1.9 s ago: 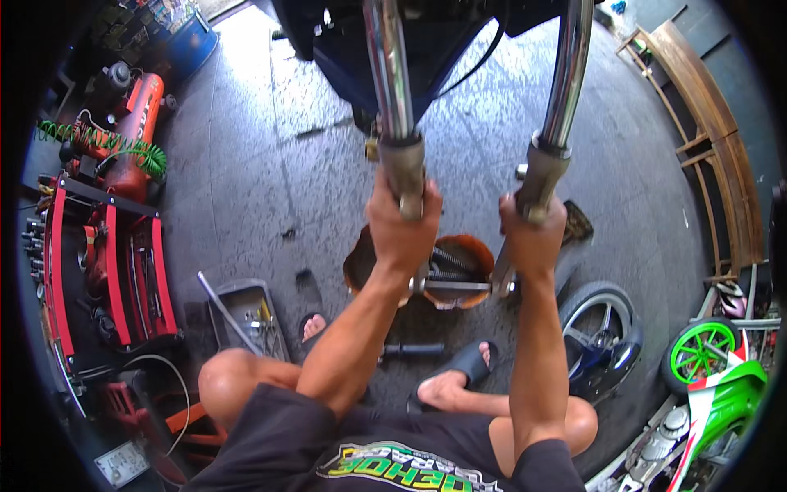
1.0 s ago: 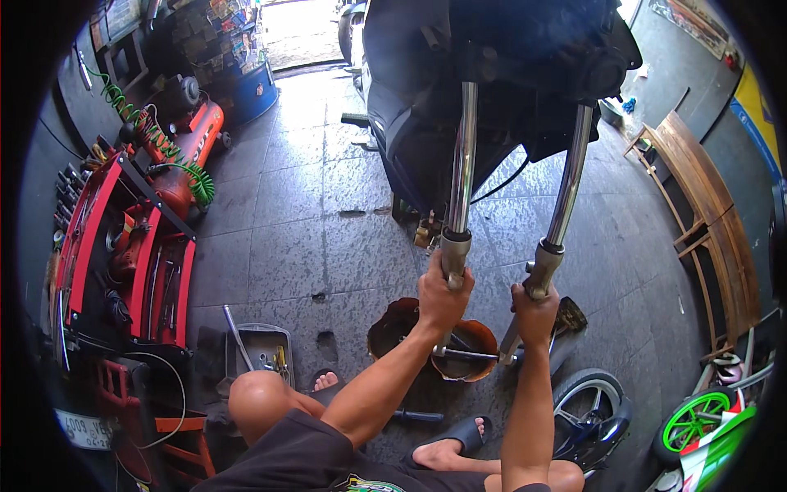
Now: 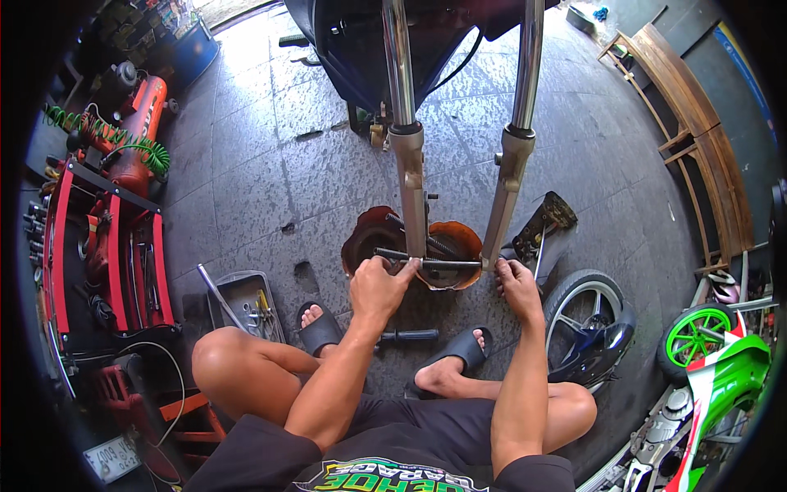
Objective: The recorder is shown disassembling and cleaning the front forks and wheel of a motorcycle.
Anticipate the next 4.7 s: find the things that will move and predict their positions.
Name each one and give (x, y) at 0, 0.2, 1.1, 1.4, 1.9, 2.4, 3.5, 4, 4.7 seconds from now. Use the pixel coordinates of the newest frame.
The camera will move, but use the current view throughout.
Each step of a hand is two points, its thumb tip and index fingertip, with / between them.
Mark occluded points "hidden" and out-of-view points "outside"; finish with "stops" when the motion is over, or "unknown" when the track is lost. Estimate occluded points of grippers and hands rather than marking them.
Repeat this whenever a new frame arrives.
silver lower fork leg with caliper bracket: (412, 197) (408, 198) (394, 198) (403, 202) (411, 200) (411, 197) (414, 233) (421, 255) (443, 306)
long steel T-handle wrench: (448, 262) (451, 263) (515, 259) (528, 253) (540, 255) hidden (546, 258) stops
left hand: (412, 259)/(384, 267) (421, 256)/(393, 270) (414, 260)/(392, 269) (416, 266)/(390, 264) (411, 223)/(382, 200) (434, 135)/(418, 136) (432, 191)/(423, 186) (424, 226)/(414, 224) (471, 322)/(459, 305)
right hand: (502, 258)/(496, 272) (493, 261)/(493, 271) (549, 246)/(557, 261) (563, 227)/(563, 244) (554, 244)/(553, 261) (563, 241)/(546, 243) (448, 297)/(442, 304) (490, 294)/(466, 304) (491, 293)/(468, 301)

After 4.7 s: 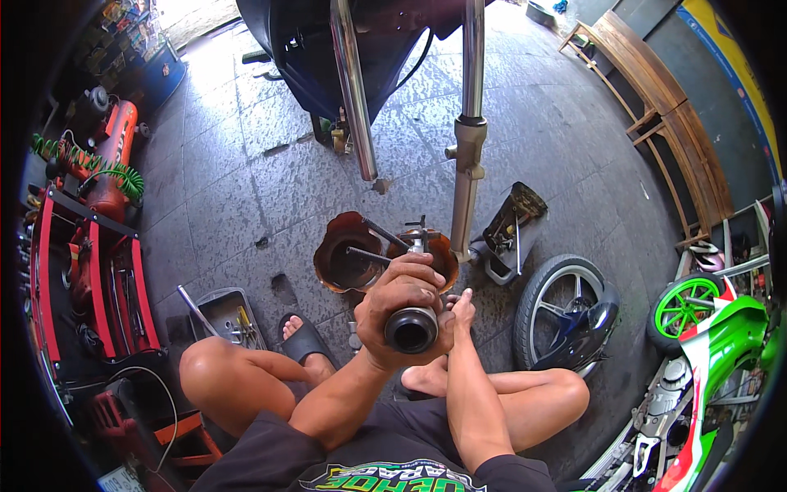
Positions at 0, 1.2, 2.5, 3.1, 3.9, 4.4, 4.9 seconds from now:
silver lower fork leg with caliper bracket: (413, 295) (389, 268) (388, 272) (391, 269) (336, 255) (321, 252) (369, 256)
plain silver lower fork leg: (465, 188) (464, 219) (445, 282) (452, 283) (495, 267) (508, 262) (474, 259)
left hand: (444, 310)/(428, 291) (421, 280)/(401, 258) (395, 280)/(372, 261) (396, 278)/(380, 259) (303, 244)/(293, 228) (283, 236)/(271, 224) (330, 254)/(311, 212)
right hand: (471, 287)/(448, 298) (447, 218)/(454, 210) (424, 262)/(442, 259) (429, 260)/(448, 258) (474, 249)/(489, 250) (507, 247)/(522, 244) (449, 262)/(468, 241)

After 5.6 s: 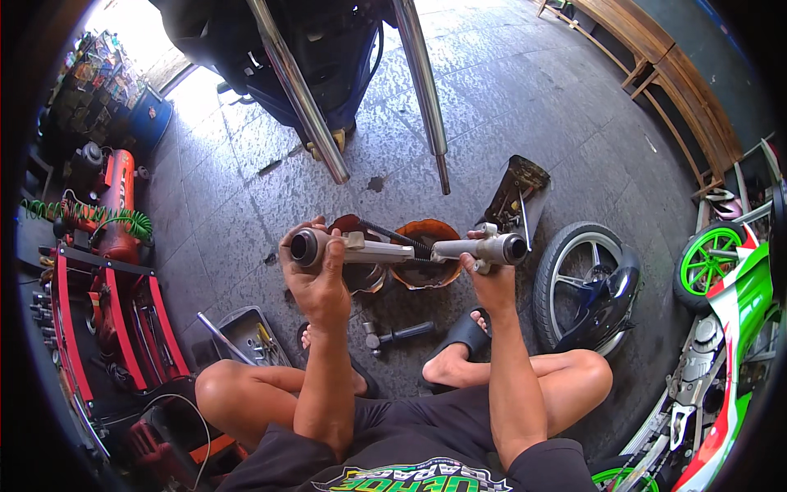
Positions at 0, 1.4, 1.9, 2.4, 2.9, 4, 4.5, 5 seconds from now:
silver lower fork leg with caliper bracket: (348, 250) (485, 253) (523, 204) (514, 207) (507, 212) stops
plain silver lower fork leg: (480, 250) (528, 214) stops
dark grey rag: hidden hidden hidden hidden hidden (190, 397) (252, 284) (379, 283)
left hand: (336, 243)/(308, 225) (487, 310)/(492, 278) (518, 266)/(529, 265) (505, 255)/(518, 243) (383, 264)/(366, 230) (171, 411)/(180, 415) (283, 379)/(266, 354) (295, 246)/(297, 239)
right hand: (463, 257)/(478, 232) (531, 226)/(522, 214) (556, 292)/(560, 280) (586, 315)/(588, 311) (563, 248)/(558, 228) (323, 306)/(320, 286) (252, 297)/(236, 283) (356, 290)/(346, 255)

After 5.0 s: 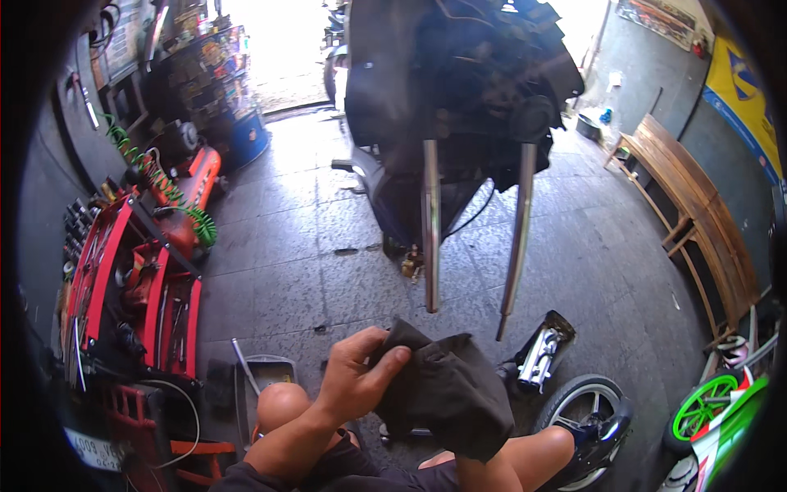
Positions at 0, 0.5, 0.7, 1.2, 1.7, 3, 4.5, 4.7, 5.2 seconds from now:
dark grey rag: (445, 391) (544, 364) (561, 274) (501, 224) (501, 245) (541, 360) (413, 243) (422, 247) (424, 291)
left hand: (404, 353)/(403, 347) (496, 330)/(486, 324) (524, 286)/(530, 290) (491, 238)/(492, 235) (494, 264)/(491, 258) (534, 385)/(538, 371) (397, 245)/(409, 241) (405, 262)/(413, 260) (422, 321)/(428, 314)
right hand: (422, 390)/(422, 365) (515, 355)/(536, 336) (560, 242)/(557, 231) (512, 152)/(506, 149) (514, 198)/(509, 190) (547, 330)/(556, 313) (422, 159)/(440, 158) (417, 172)/(425, 165) (423, 255)/(429, 249)

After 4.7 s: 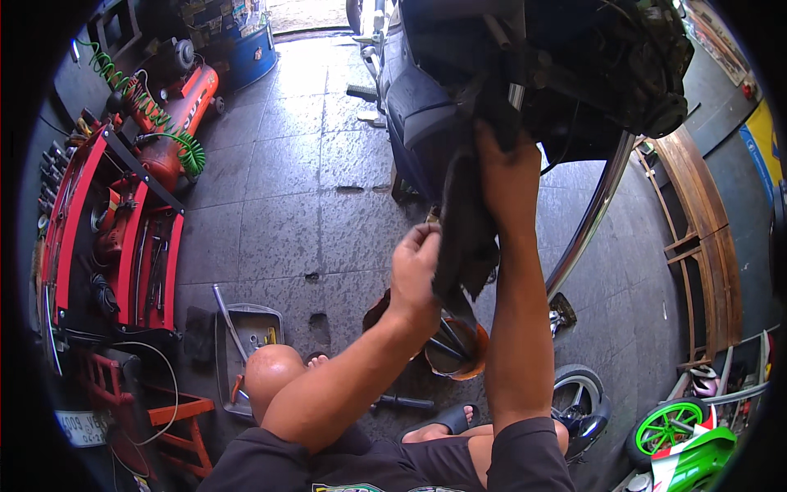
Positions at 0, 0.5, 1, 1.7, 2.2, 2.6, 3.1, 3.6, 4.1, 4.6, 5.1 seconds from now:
long steel T-handle wrench: hidden hidden hidden hidden hidden hidden hidden hidden (535, 372) (555, 363) (539, 391)
dark grey rag: (467, 215) (450, 262) (436, 276) (423, 361) (341, 348) (385, 337) (373, 329) (344, 323) (334, 335) (365, 352) (428, 397)
left hand: (443, 230)/(451, 228) (442, 297)/(449, 288) (426, 318)/(430, 309) (428, 380)/(416, 348) (335, 332)/(354, 325) (360, 354)/(371, 358) (364, 336)/(362, 324) (316, 325)/(336, 314) (317, 344)/(351, 325) (344, 348)/(390, 347) (403, 386)/(436, 404)
right hand: (481, 121)/(487, 113) (458, 220)/(464, 213) (445, 249)/(456, 247) (416, 343)/(393, 341) (365, 356)/(373, 333) (395, 336)/(375, 338) (388, 355)/(370, 345) (545, 391)/(538, 386) (527, 379)/(530, 380) (565, 378)/(560, 385) (566, 432)/(555, 444)

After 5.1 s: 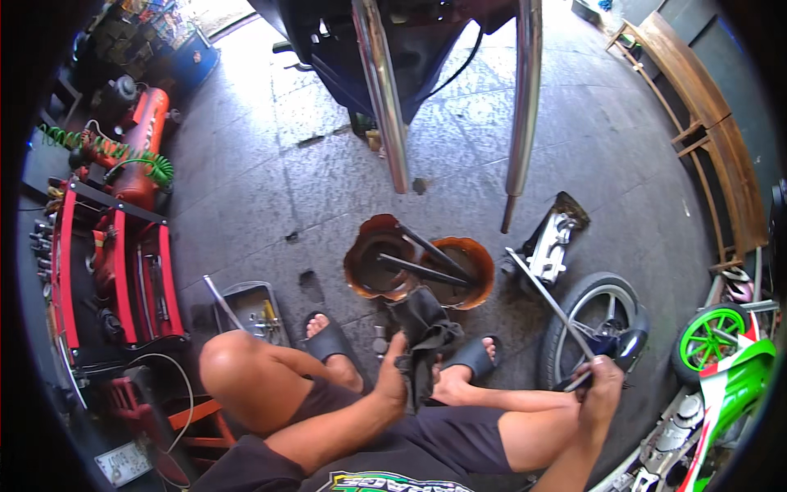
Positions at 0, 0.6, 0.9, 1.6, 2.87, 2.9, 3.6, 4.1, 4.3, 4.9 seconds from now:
long steel T-handle wrench: (553, 305) (437, 276) (434, 272) (401, 233) (404, 220) (404, 220) (403, 215) (407, 221) (411, 221) (395, 215)
dark grey rag: (421, 335) (382, 313) (380, 309) (333, 311) (357, 294) (358, 294) (362, 291) (367, 307) (282, 207) outside
left hand: (388, 328)/(434, 341) (357, 309)/(395, 316) (355, 307)/(391, 312) (302, 311)/(344, 310) (334, 306)/(360, 298) (334, 304)/(359, 295) (334, 301)/(358, 287) (338, 290)/(347, 286) (278, 210)/(244, 178) outside
right hand: (596, 354)/(585, 371) (482, 350)/(470, 355) (478, 338)/(463, 346) (420, 254)/(413, 270) (416, 208)/(394, 203) (416, 209)/(395, 205) (412, 195)/(397, 194) (417, 226)/(405, 228) (417, 224)/(406, 227) (406, 227)/(397, 230)

